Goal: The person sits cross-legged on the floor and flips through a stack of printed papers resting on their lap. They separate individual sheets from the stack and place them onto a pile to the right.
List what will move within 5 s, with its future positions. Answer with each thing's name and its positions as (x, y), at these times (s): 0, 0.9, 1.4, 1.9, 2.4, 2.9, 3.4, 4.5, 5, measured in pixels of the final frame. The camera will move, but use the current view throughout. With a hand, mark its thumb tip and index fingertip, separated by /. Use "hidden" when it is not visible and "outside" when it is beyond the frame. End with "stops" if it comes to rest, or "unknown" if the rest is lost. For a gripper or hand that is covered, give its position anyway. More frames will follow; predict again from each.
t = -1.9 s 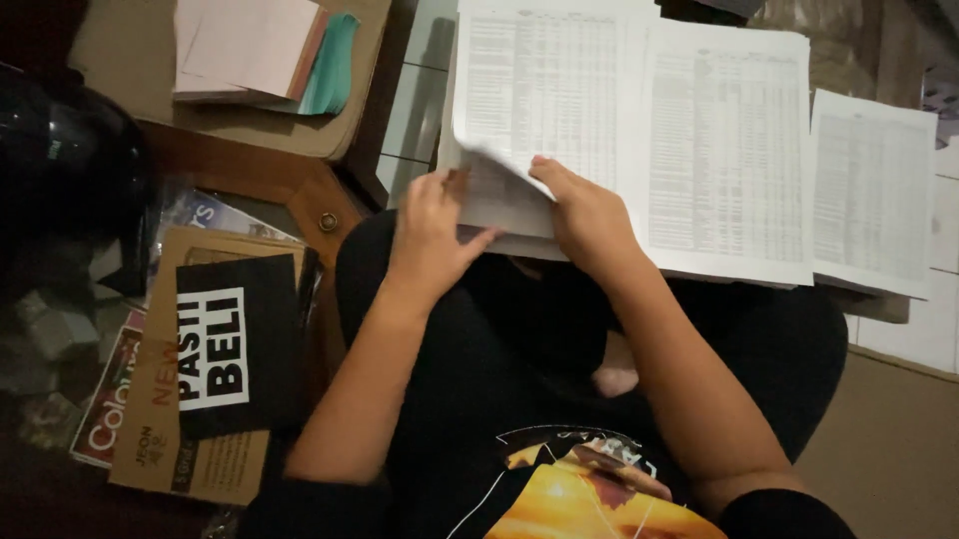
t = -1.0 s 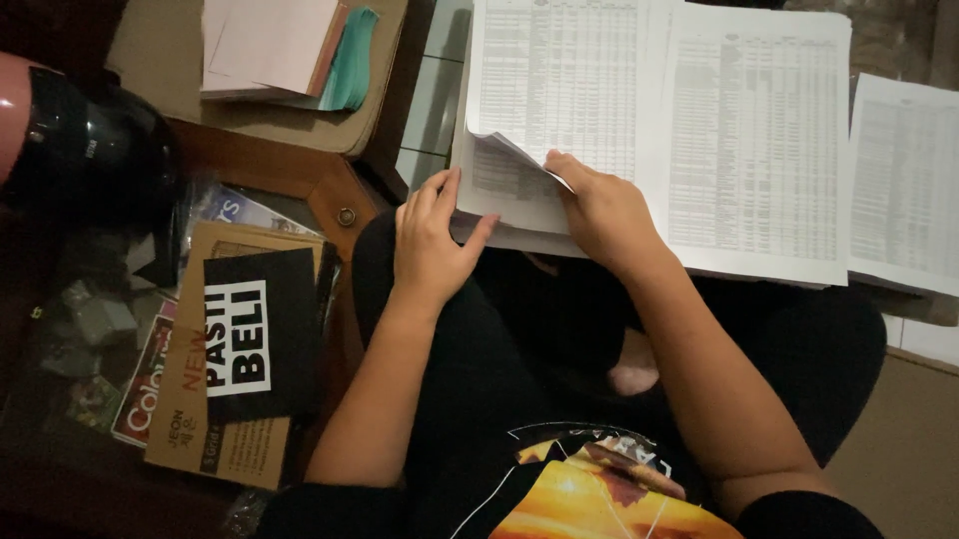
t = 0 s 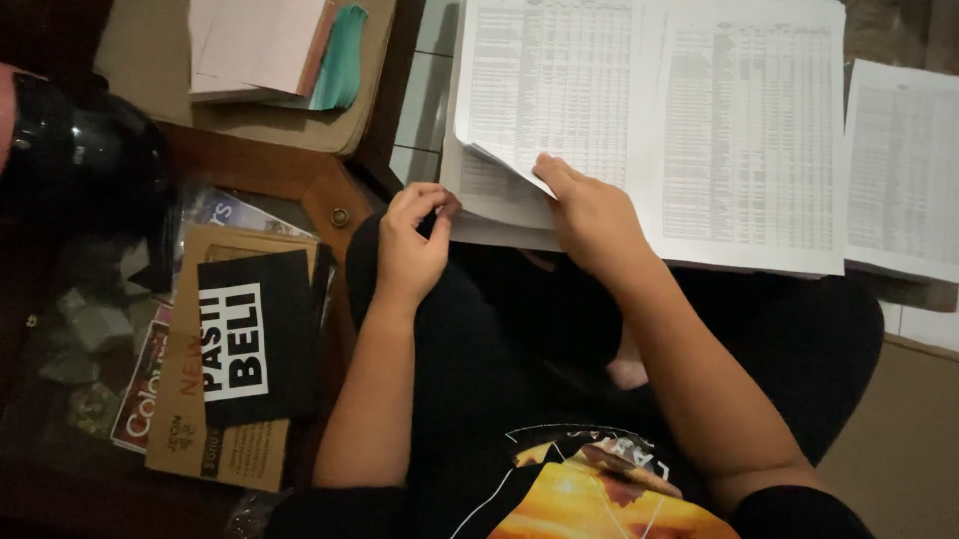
bunch of printed sheets: (554, 82) (555, 85) (556, 89) (554, 86) (555, 89) (561, 97) outside (641, 60) (539, 92)
left hand: (448, 215)/(458, 209) (461, 217)/(461, 200) (460, 214)/(442, 177) (460, 219)/(452, 182) (454, 211)/(464, 198) (468, 176)/(474, 175) (702, 254)/(681, 228) (502, 231)/(493, 209) (484, 241)/(477, 207)
right hand: (556, 195)/(534, 172) (553, 193)/(535, 176) (554, 192)/(535, 176) (553, 190)/(533, 172) (548, 195)/(531, 175) (543, 207)/(542, 175) (917, 133)/(958, 94) (690, 143)/(679, 111) (562, 199)/(529, 174)

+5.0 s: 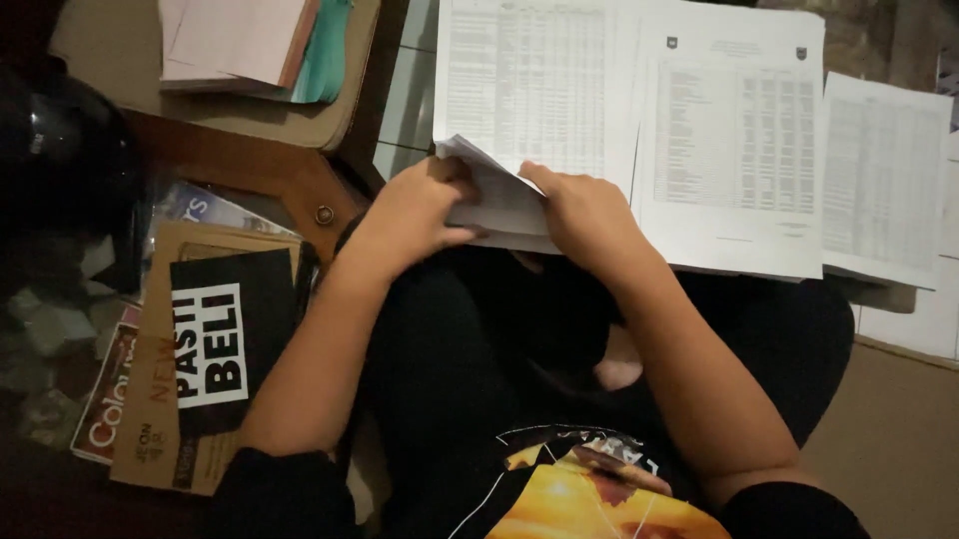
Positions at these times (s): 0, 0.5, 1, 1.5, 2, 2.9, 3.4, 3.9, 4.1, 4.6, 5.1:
bunch of printed sheets: (533, 90) (535, 88) (539, 93) (537, 98) (777, 86) (746, 103) (536, 105) (830, 88) (826, 97) (729, 106) (557, 77)
left hand: (475, 240)/(467, 205) (489, 240)/(487, 205) (480, 238)/(487, 206) (459, 207)/(460, 204) (672, 235)/(661, 218) (548, 214)/(539, 187) (474, 206)/(471, 215) (672, 251)/(667, 227) (670, 266)/(653, 240) (607, 188)/(608, 158) (489, 227)/(479, 199)
right hand: (554, 199)/(521, 173) (541, 188)/(519, 170) (540, 188)/(523, 168) (529, 215)/(518, 181) (891, 105)/(880, 97) (816, 185)/(814, 217) (504, 232)/(512, 181) (897, 122)/(860, 104) (839, 174)/(823, 137) (779, 218)/(766, 218) (564, 174)/(539, 154)

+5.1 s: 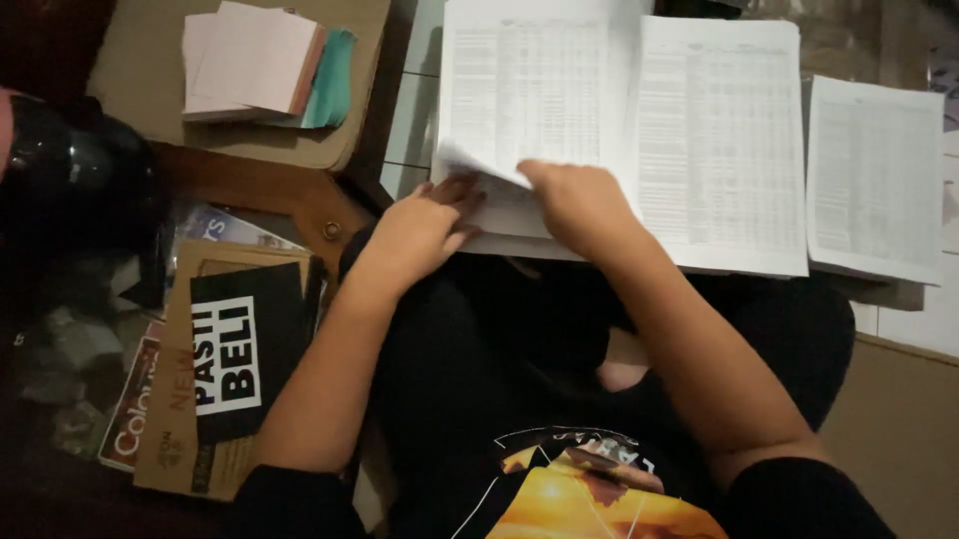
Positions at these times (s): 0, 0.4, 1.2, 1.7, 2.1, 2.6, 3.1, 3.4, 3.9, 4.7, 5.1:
bunch of printed sheets: (539, 93) (526, 98) (524, 101) (515, 98) (516, 105) (514, 107) (511, 107) (516, 83) (756, 111) (621, 64) (512, 114)
left hand: (483, 234)/(473, 209) (468, 236)/(433, 185) (457, 216)/(437, 194) (427, 220)/(427, 208) (444, 234)/(441, 224) (444, 233)/(441, 226) (432, 224)/(431, 223) (471, 150)/(482, 141) (661, 263)/(636, 245) (488, 239)/(476, 225) (457, 235)/(449, 236)
right hand: (551, 182)/(527, 164) (543, 197)/(519, 178) (535, 207)/(517, 190) (529, 189)/(511, 177) (530, 195)/(508, 183) (531, 199)/(508, 188) (527, 209)/(503, 184) (566, 161)/(550, 155) (805, 156)/(787, 138) (674, 152)/(651, 122) (530, 213)/(506, 197)

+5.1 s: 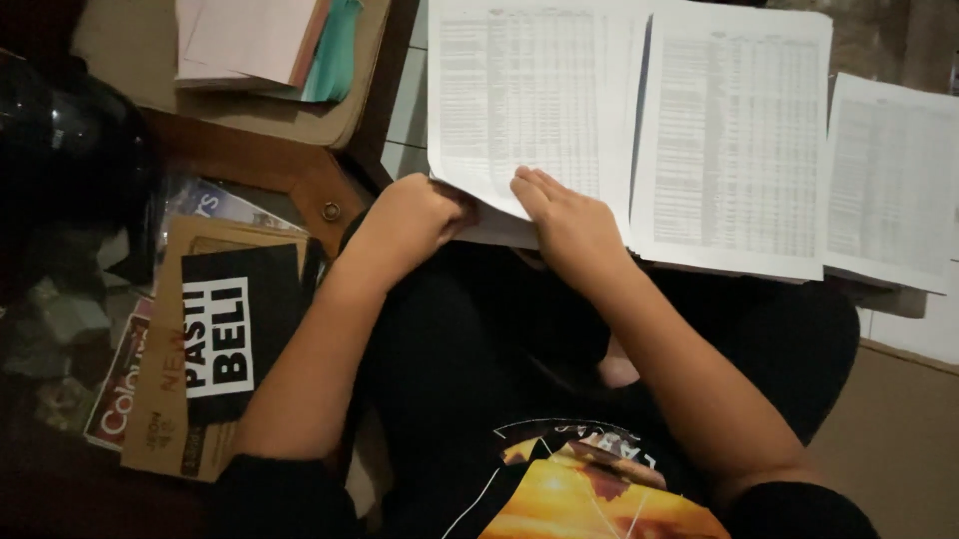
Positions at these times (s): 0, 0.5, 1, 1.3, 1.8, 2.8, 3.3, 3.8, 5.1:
bunch of printed sheets: (524, 102) (525, 102) (528, 69) (906, 89) (722, 140) (523, 103) (526, 99) (544, 52) (736, 101)
left hand: (460, 226)/(452, 227) (458, 221)/(447, 223) (494, 152)/(502, 140) (667, 256)/(651, 236) (653, 234)/(646, 245) (472, 223)/(460, 221) (465, 211)/(449, 218) (537, 172)/(538, 166) (603, 207)/(601, 193)
right hand: (539, 208)/(514, 189) (537, 209)/(512, 187) (573, 180)/(562, 148) outside/(957, 132) (724, 270)/(709, 218) (536, 209)/(513, 181) (540, 203)/(522, 181) (593, 142)/(586, 150) (818, 217)/(812, 229)

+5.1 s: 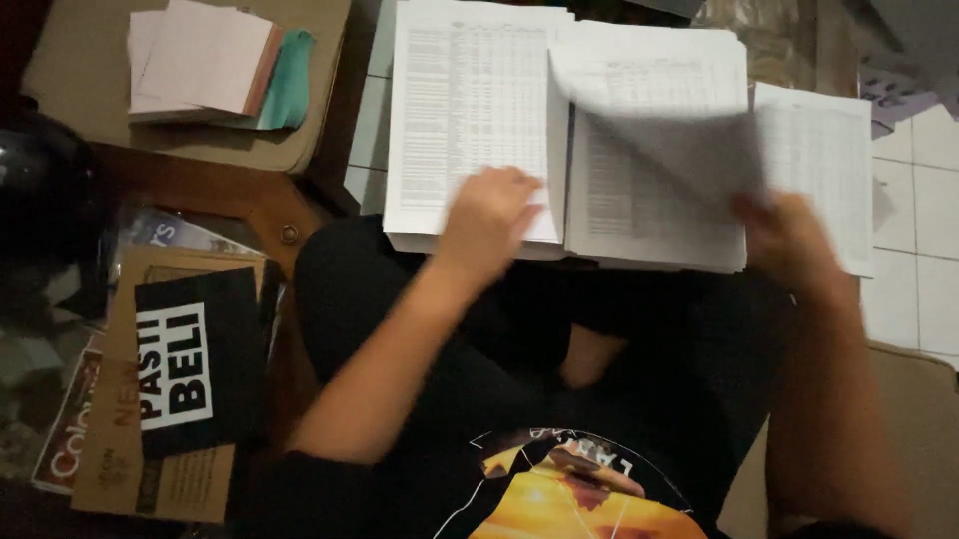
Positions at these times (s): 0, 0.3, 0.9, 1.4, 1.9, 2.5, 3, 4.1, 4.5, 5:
bunch of printed sheets: (659, 108) (556, 47) (476, 91) (715, 95) (657, 134) (491, 72) (473, 85) (650, 134) stops
left hand: (541, 209)/(538, 196) (451, 238)/(433, 224) (440, 168)/(440, 165) (623, 261)/(608, 233) (615, 221)/(608, 240) (431, 236)/(421, 229) (436, 180)/(443, 172) (595, 249)/(582, 245) (585, 249)/(573, 244) (605, 232)/(597, 238)
right hand: (740, 209)/(738, 220) (617, 119)/(587, 98) (513, 193)/(498, 167) (779, 149)/(749, 135) (672, 253)/(653, 212) (520, 159)/(493, 142) (515, 195)/(505, 178) (680, 245)/(654, 218) (671, 244)/(652, 220) (661, 251)/(648, 217)

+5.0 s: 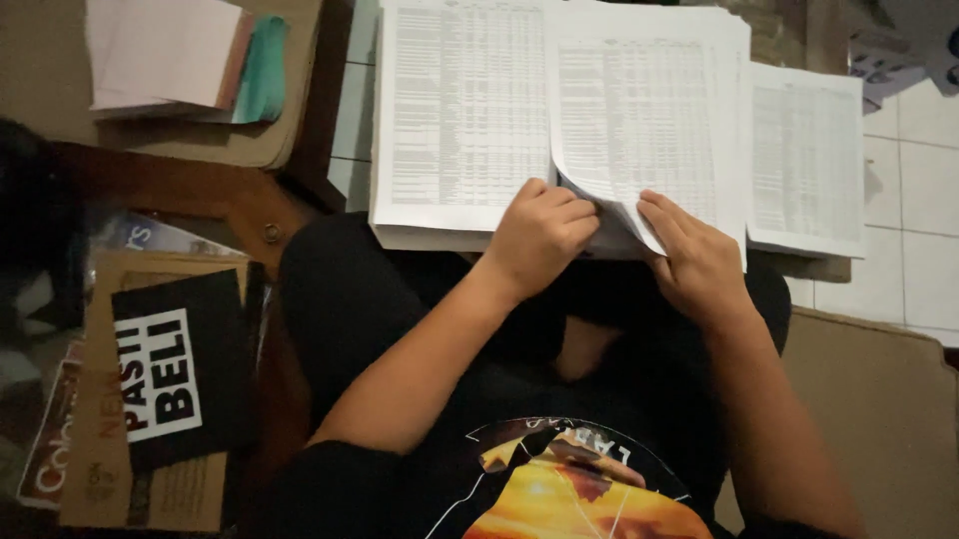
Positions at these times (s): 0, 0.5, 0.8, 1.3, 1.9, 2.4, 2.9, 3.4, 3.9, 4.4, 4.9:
bunch of printed sheets: (637, 120) (641, 103) (635, 101) (482, 90) (483, 89) (482, 89) (485, 91) (465, 102) (447, 109) (655, 81) (645, 121)
left hand: (596, 223)/(588, 229) (405, 205)/(360, 160) (401, 212)/(376, 192) (411, 229)/(385, 188) (405, 237)/(368, 175) (381, 229)/(370, 184) (381, 224)/(374, 223) (372, 238)/(367, 232) (377, 222)/(367, 224) (593, 220)/(594, 200) (592, 225)/(586, 239)
right hand: (653, 240)/(639, 206) (694, 215)/(701, 237) (670, 208)/(677, 220) (510, 190)/(484, 172) (498, 184)/(489, 176) (495, 183)/(490, 181) (498, 185)/(487, 172) (496, 190)/(476, 172) (464, 222)/(451, 195) (752, 96)/(740, 109) (681, 237)/(645, 201)

